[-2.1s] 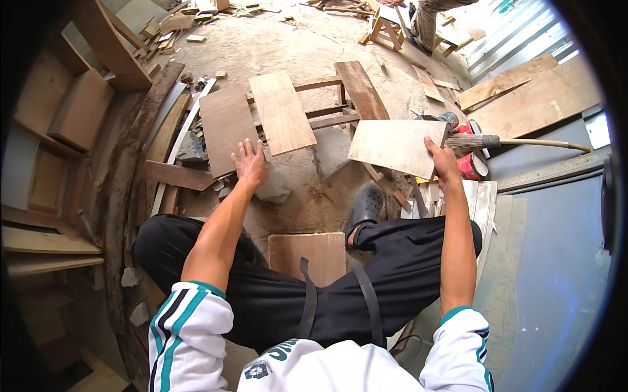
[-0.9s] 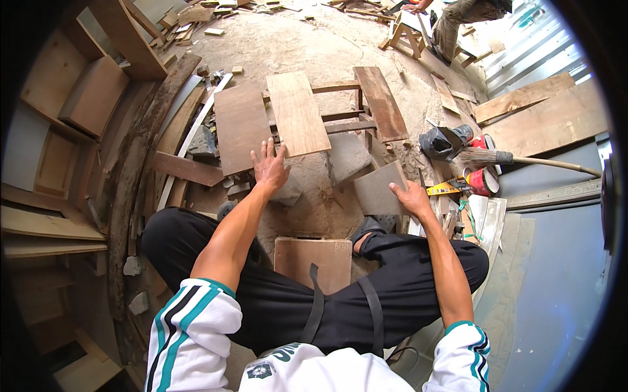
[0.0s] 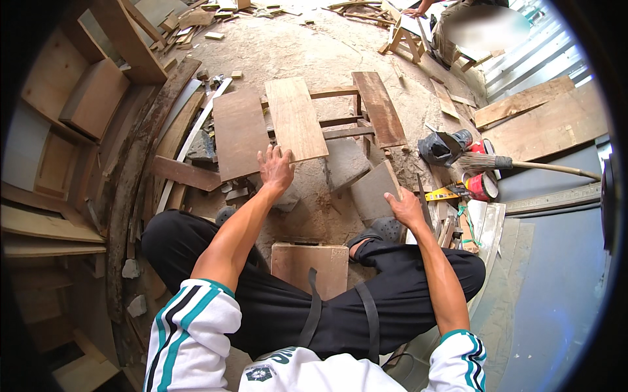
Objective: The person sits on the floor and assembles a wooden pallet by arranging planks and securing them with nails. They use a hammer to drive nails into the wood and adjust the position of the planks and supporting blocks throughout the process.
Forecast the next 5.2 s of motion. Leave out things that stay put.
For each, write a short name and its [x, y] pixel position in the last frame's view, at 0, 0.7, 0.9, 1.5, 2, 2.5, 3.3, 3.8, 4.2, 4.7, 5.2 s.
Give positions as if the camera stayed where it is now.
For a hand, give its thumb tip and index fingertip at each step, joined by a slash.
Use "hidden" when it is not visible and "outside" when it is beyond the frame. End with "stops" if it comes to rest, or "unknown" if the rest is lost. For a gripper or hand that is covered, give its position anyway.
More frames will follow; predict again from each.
greyish plywood plank: [376, 191] [373, 191] [376, 190] [425, 153] [382, 199] [355, 213] [353, 212] [348, 219] [375, 191] [415, 141] [433, 133]
wide brown plywood plank: [241, 133] [241, 133] [241, 133] [241, 133] [241, 133] [241, 133] [241, 133] [242, 135] [242, 129] [262, 107] [340, 110]
left hand: [292, 167]/[289, 151] [289, 174]/[289, 151] [296, 169]/[289, 149] [298, 161]/[293, 169] [296, 157]/[299, 162] [287, 164]/[289, 169] [283, 157]/[285, 166] [225, 166]/[227, 175] [230, 159]/[224, 167] [246, 136]/[239, 141] [335, 137]/[321, 135]
right hand: [386, 194]/[392, 193] [384, 192]/[389, 188] [393, 189]/[399, 190] [468, 159]/[463, 160] [417, 187]/[412, 194] [387, 215]/[395, 219] [372, 221]/[379, 205] [365, 214]/[363, 202] [391, 194]/[393, 184] [431, 147]/[438, 137] [450, 140]/[459, 130]

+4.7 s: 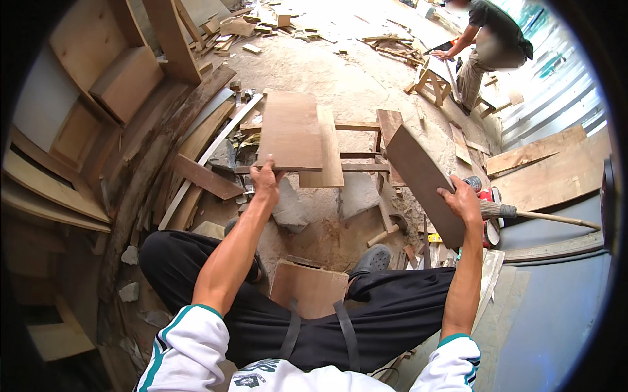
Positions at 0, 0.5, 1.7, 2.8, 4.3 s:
greyish plywood plank: [427, 184] [444, 178] [433, 171] [264, 155] [259, 157]
pale cream plywood plank: [329, 152] [329, 152] [318, 148] [316, 145] [311, 152]
wide brown plywood plank: [290, 130] [362, 144] stops
left hand: [271, 155]/[263, 158] [353, 170]/[340, 166] [305, 183]/[301, 184] [247, 157]/[241, 158] [240, 157]/[236, 161]
right hand: [440, 191]/[448, 182] [459, 186]/[469, 178] [447, 175]/[457, 172] [327, 177]/[330, 182] [360, 183]/[362, 183]

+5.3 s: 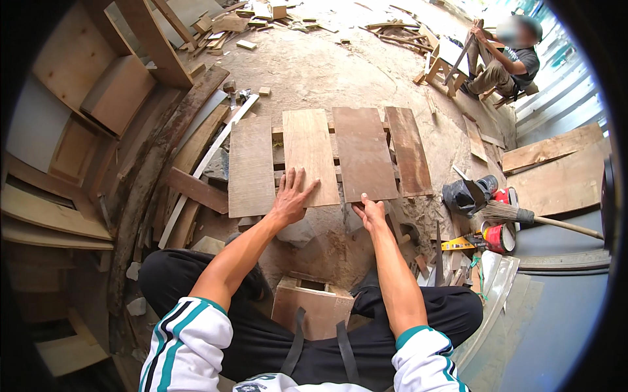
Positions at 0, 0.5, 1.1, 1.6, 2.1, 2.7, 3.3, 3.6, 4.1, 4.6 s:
black plastic bag: [464, 195] [464, 195] [464, 195] [464, 195] [464, 195] [464, 195] [462, 194] [452, 204] [434, 225] [425, 227]
left hand: [298, 205]/[319, 180] [299, 206]/[318, 180] [302, 206]/[318, 179] [310, 218]/[315, 180] [319, 226]/[320, 201] [379, 252]/[382, 230] [364, 234]/[361, 205] [367, 235]/[365, 204] [363, 238]/[365, 206] [360, 239]/[361, 206]
right hand: [363, 193]/[363, 192] [363, 193]/[364, 192] [362, 193]/[364, 193] [370, 202]/[370, 213] [440, 220]/[448, 220] [466, 259]/[474, 258] [459, 203]/[472, 199] [432, 218]/[430, 217] [428, 228]/[425, 226] [423, 220]/[429, 218]

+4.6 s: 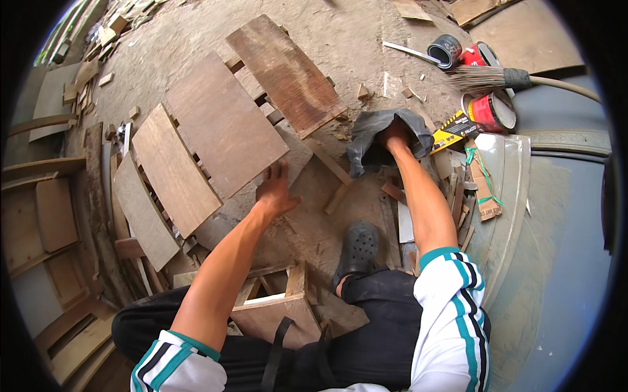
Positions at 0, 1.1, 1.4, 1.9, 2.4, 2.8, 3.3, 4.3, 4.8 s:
black plastic bag: [387, 135] [380, 134] [391, 134] [392, 134] [400, 133] [396, 133] [390, 132] [379, 146] [379, 146]
metal nail: hidden hidden hidden hidden hidden hidden hidden [398, 150] [291, 262]
right hand: [380, 129]/[388, 121] [382, 127]/[379, 121] [389, 119]/[390, 114] [385, 120]/[390, 120] [400, 128]/[404, 121] [395, 123]/[402, 115] [381, 126]/[382, 126] [406, 155]/[399, 150] [297, 258]/[300, 247]

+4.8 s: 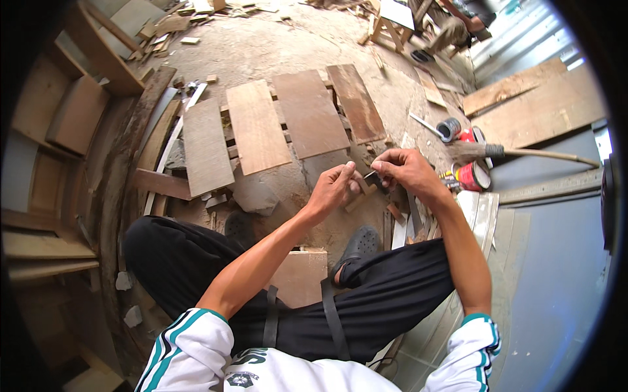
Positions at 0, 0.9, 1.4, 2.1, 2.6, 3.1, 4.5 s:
metal nail: [368, 174] [310, 153] [267, 161] [268, 168] [272, 155] [270, 177] [297, 189]
metal nail: hidden hidden hidden hidden hidden [260, 174] [291, 190]
left hand: [350, 163]/[360, 181] [299, 154]/[300, 158] [172, 170]/[173, 170] [176, 167]/[179, 164] [170, 127]/[170, 127] [250, 159]/[251, 154] [290, 173]/[287, 171]
right hand: [378, 166]/[374, 168] [321, 148]/[320, 147] [275, 155]/[276, 152] [275, 164]/[275, 162] [278, 145]/[277, 141] [266, 162]/[270, 145] [297, 178]/[293, 173]

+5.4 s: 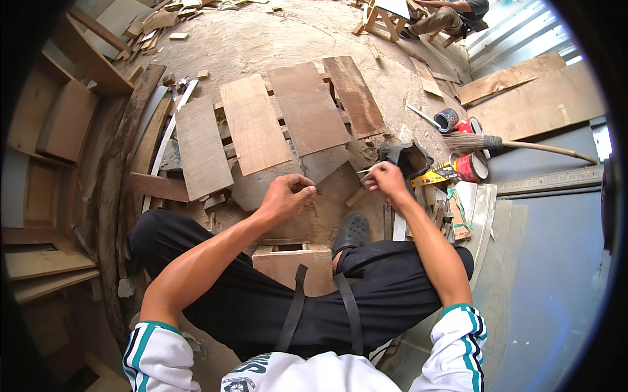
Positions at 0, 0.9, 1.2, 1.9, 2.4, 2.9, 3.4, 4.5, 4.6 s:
metal nail: [364, 171] [402, 148] hidden hidden hidden hidden hidden hidden hidden
left hand: [312, 188]/[310, 188] [252, 180]/[246, 180] [251, 173]/[245, 171] [195, 187]/[188, 190] [204, 170]/[197, 173] [204, 171]/[195, 167] stops
right hand: [370, 168]/[368, 171] [406, 144]/[404, 142] [395, 121]/[390, 118] [246, 149]/[244, 142] [216, 167]/[227, 163] [221, 163]/[229, 162] stops

